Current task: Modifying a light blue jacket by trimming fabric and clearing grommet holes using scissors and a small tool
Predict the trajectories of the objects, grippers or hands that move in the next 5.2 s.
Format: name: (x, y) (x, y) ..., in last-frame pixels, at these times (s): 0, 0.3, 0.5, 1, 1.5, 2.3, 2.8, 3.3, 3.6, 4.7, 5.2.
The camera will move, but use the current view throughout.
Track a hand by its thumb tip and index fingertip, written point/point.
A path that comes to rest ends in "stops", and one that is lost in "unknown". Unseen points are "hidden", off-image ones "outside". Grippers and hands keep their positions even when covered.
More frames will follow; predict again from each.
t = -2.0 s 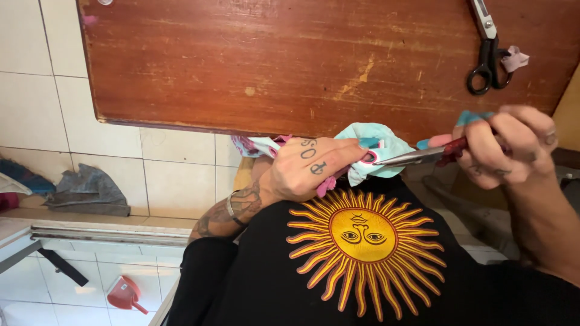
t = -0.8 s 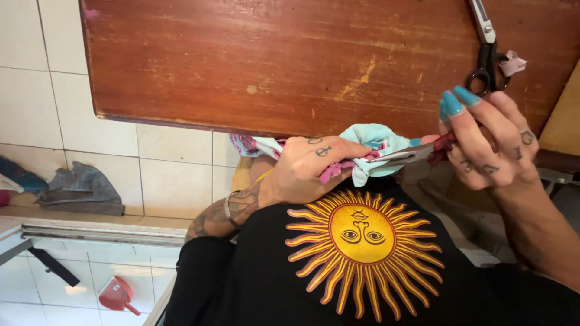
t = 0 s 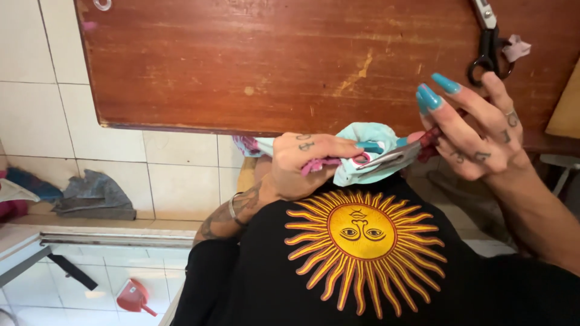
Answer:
light blue jacket with pink grommets: (364, 149) (365, 154) (368, 153) (370, 155) (339, 130) (356, 156) (276, 177) (324, 211) (323, 232) outside (368, 231)
red-handled needle-nose pliers: (417, 146) (416, 152) (417, 148) (424, 151) (443, 55) (444, 68) stops
left hand: (348, 163)/(357, 157) (351, 154)/(364, 157) (353, 162)/(362, 159) (357, 166)/(365, 156) (331, 93)/(305, 105) (336, 148)/(331, 143) (231, 140)/(220, 131) (212, 198)/(219, 191) (261, 219)/(243, 232) (340, 321)/(353, 320) (110, 254)/(57, 221)
right hand: (410, 131)/(434, 132) (411, 133)/(440, 147) (410, 132)/(438, 133) (420, 137)/(454, 154) (434, 68)/(470, 70) (426, 95)/(413, 119) (360, 188)/(350, 172) (501, 174)/(499, 183) (437, 215)/(438, 216) unknown

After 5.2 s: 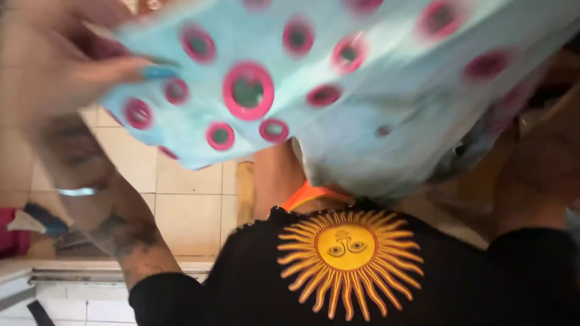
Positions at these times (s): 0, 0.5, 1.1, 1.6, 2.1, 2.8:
light blue jacket with pink grommets: (349, 86) (310, 52) (305, 41) (300, 35) (313, 30) (316, 37)
left hand: (156, 73)/(134, 29) (192, 40)/(188, 25) outside (235, 41)/(237, 26) (325, 43)/(334, 18) (327, 40)/(335, 8)

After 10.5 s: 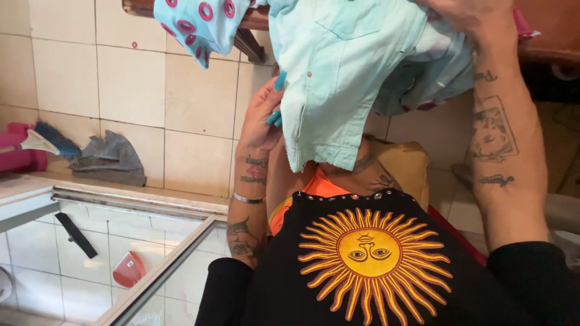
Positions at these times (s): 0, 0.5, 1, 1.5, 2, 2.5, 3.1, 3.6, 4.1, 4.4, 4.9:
light blue jacket with pink grommets: (349, 59) (349, 55) (343, 36) outside (338, 8) (330, 6) (327, 19) (331, 12) (333, 16) (335, 13) (334, 11)
left hand: (285, 84)/(291, 86) (285, 86)/(293, 87) (282, 89)/(277, 104) outside (102, 56)/(83, 53) (149, 51)/(149, 56) outside outside outside outside outside

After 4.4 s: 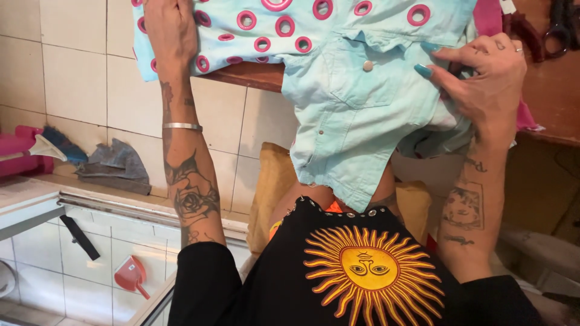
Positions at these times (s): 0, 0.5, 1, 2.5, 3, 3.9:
left hand: outside/(175, 9) outside/(179, 0) outside/(176, 7) outside/(179, 3) outside/(178, 4) outside

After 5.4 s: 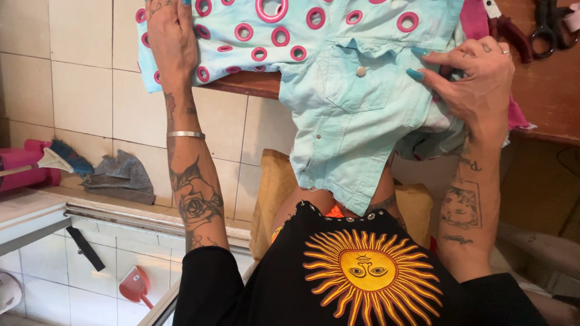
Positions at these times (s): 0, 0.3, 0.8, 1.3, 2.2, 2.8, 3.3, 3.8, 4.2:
light blue jacket with pink grommets: (350, 81) (350, 81) (350, 82) (350, 82) (359, 82) (364, 79) (356, 83) stops
left hand: outside outside outside outside (403, 34)/(425, 0) (398, 70)/(408, 16) (339, 123)/(342, 90) (371, 130)/(376, 100) (397, 86)/(406, 55)
right hand: (415, 69)/(428, 56) (416, 68)/(428, 56) (415, 69)/(428, 56) (416, 69)/(429, 56) (415, 71)/(429, 55) (419, 68)/(439, 45) (423, 70)/(442, 47) (418, 68)/(442, 44) (433, 62)/(437, 61)

